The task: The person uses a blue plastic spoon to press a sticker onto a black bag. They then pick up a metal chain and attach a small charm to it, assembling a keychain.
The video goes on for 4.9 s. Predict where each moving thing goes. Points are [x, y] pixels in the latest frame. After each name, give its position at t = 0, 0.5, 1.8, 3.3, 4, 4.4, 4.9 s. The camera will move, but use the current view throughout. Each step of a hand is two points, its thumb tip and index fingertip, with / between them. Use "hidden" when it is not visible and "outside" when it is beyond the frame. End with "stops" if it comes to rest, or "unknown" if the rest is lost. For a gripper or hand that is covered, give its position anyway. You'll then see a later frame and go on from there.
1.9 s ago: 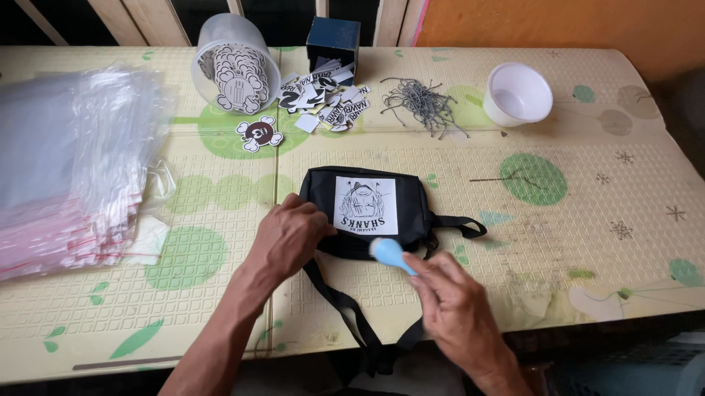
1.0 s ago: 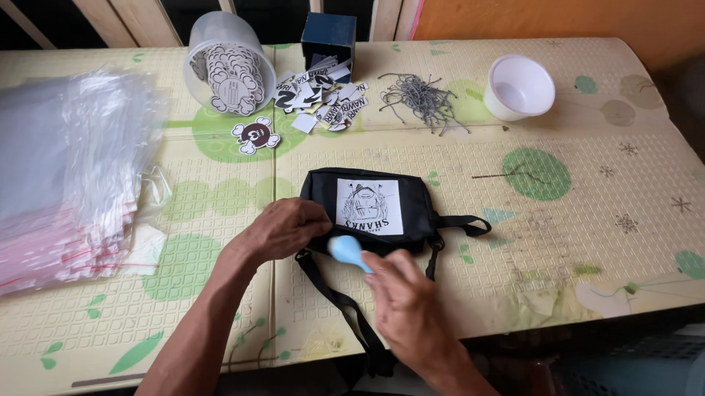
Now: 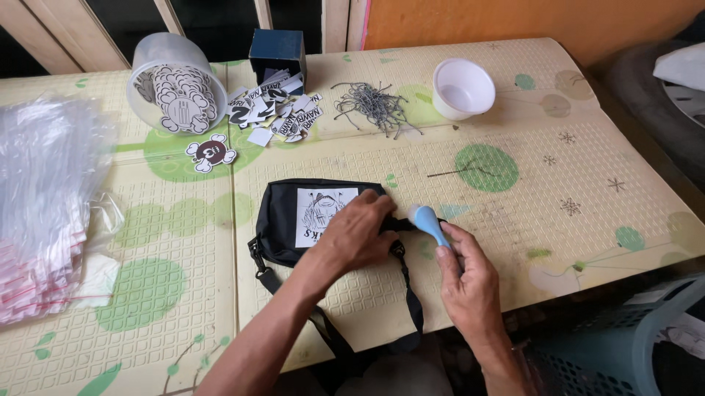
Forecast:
small light blue brush: [433, 228] [432, 234] [404, 226] [384, 233] [375, 237] [383, 246] [453, 214]
left hand: [393, 237]/[391, 212] [376, 203]/[372, 213] [384, 213]/[369, 211] [359, 206]/[345, 198] [365, 216]/[357, 204] [367, 217]/[374, 206] [389, 247]/[402, 228]
right hand: [441, 250]/[443, 226] [444, 262]/[444, 234] [416, 244]/[411, 221] [398, 248]/[391, 226] [390, 252]/[378, 230] [354, 285]/[393, 277] [417, 232]/[436, 240]

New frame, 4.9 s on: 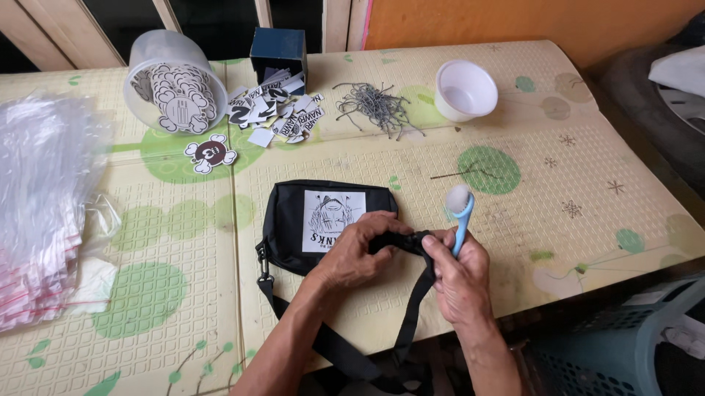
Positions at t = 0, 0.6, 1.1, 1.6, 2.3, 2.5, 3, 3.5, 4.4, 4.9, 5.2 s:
small light blue brush: [462, 218] [418, 255] [420, 252] [432, 267] [436, 252] [440, 263] [422, 282] [455, 274] [435, 289] [428, 289] [441, 285]
black sling bag with white patch: [332, 227] [333, 225] [333, 223] [334, 225] [336, 230] [336, 230] [338, 230] [339, 232] [349, 237] stops
left hand: [396, 250]/[409, 231] [393, 242]/[404, 229] [387, 243]/[403, 226] [391, 241]/[404, 227] [431, 299]/[412, 287] [409, 292]/[396, 297] [399, 290]/[396, 296] [401, 312]/[406, 305] [421, 326]/[424, 308] stops
right hand: [426, 236]/[445, 244] [430, 275]/[423, 252] [430, 268]/[423, 248] [444, 272]/[439, 262] [447, 268]/[444, 247] [452, 281]/[448, 259] [440, 299]/[426, 277] [468, 294]/[463, 270] [453, 306]/[439, 282] [445, 304]/[431, 282] [458, 305]/[446, 285]

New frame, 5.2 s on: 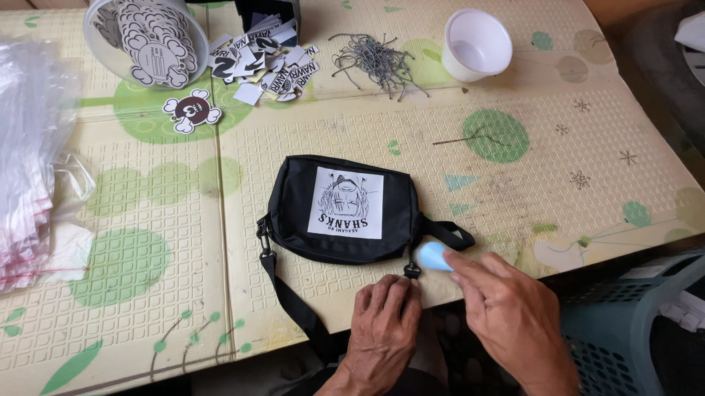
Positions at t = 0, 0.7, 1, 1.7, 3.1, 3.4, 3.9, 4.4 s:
small light blue brush: [437, 259] [478, 239] [405, 240] [398, 233] [440, 239] [418, 233] [425, 233] [434, 228]
left hand: [412, 301]/[415, 282] [397, 236]/[394, 228] [373, 235]/[378, 231] [375, 237]/[372, 230] [400, 205]/[391, 215] [380, 189]/[374, 204] [379, 190]/[375, 202] [422, 284]/[411, 244]
right hand: [454, 279]/[443, 259] [493, 262]/[491, 236] [422, 261]/[414, 235] [412, 252]/[405, 225] [452, 260]/[449, 235] [431, 248]/[425, 228] [441, 248]/[433, 230] [451, 254]/[448, 225]

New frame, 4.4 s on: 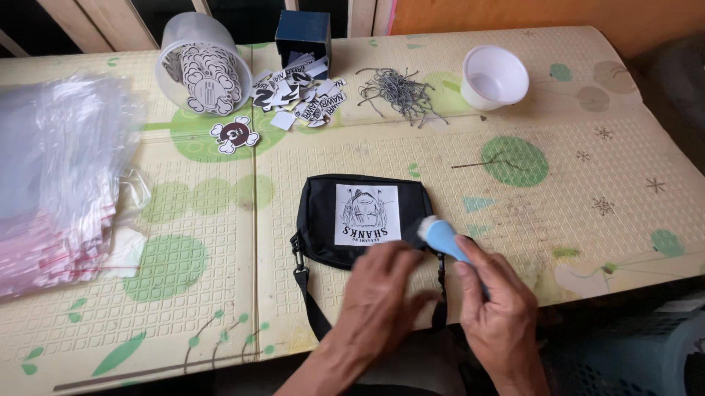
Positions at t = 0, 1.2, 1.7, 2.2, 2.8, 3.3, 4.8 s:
small light blue brush: [446, 241] [295, 243] [288, 243] [286, 241] [293, 237] [293, 236] [286, 247]
left hand: [435, 296]/[424, 256] [270, 239]/[291, 234] [272, 236]/[292, 229] [267, 243]/[284, 222] [265, 244]/[286, 223] [272, 271]/[266, 265] [266, 275]/[258, 263]
right hand: [462, 267]/[460, 239] [327, 261]/[299, 239] [308, 255]/[290, 240] [303, 257]/[291, 237] [311, 253]/[298, 233] [310, 250]/[300, 228] [303, 261]/[289, 239]

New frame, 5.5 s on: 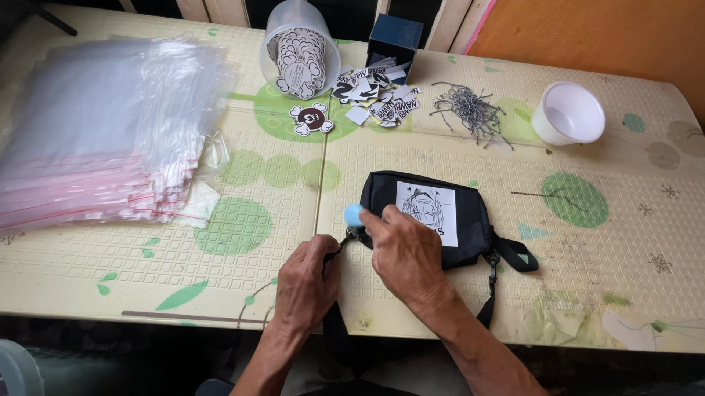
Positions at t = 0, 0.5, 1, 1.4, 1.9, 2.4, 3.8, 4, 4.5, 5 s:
small light blue brush: [357, 218] [358, 226] [350, 238] [384, 239] [375, 240] [364, 226] [357, 265] [362, 254] [368, 222] [363, 242]
left hand: [325, 261]/[333, 251] [328, 257]/[336, 245] [332, 251]/[330, 239] [327, 258]/[333, 232] [328, 232]/[340, 229] [329, 234]/[334, 237] stops
right hand: [379, 225]/[363, 211] [375, 236]/[363, 223] [364, 252]/[354, 234] [394, 260]/[395, 235] [388, 261]/[386, 236] [375, 247]/[372, 222] [362, 263]/[356, 258] [368, 256]/[366, 257] [376, 247]/[368, 225] [374, 262]/[365, 240]

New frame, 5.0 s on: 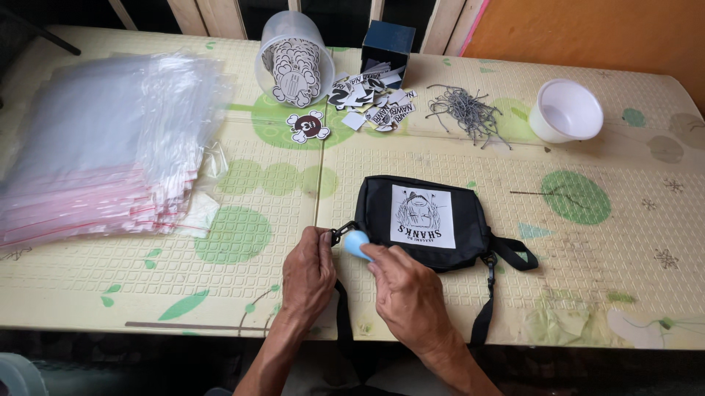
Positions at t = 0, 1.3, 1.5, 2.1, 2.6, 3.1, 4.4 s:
small light blue brush: [360, 246] [385, 231] [368, 234] [386, 197] [376, 181] [395, 185] [453, 263]
left hand: [327, 237]/[328, 242] [333, 240]/[342, 219] [335, 222]/[349, 213] [342, 229]/[347, 221] [364, 243]/[362, 240] [376, 246]/[363, 240] [362, 237]/[368, 226]
right hand: [372, 266]/[363, 245] [394, 251]/[392, 222] [379, 254]/[373, 230] [394, 208]/[383, 192] [386, 192]/[378, 183] [406, 196]/[399, 187] [463, 275]/[454, 260]

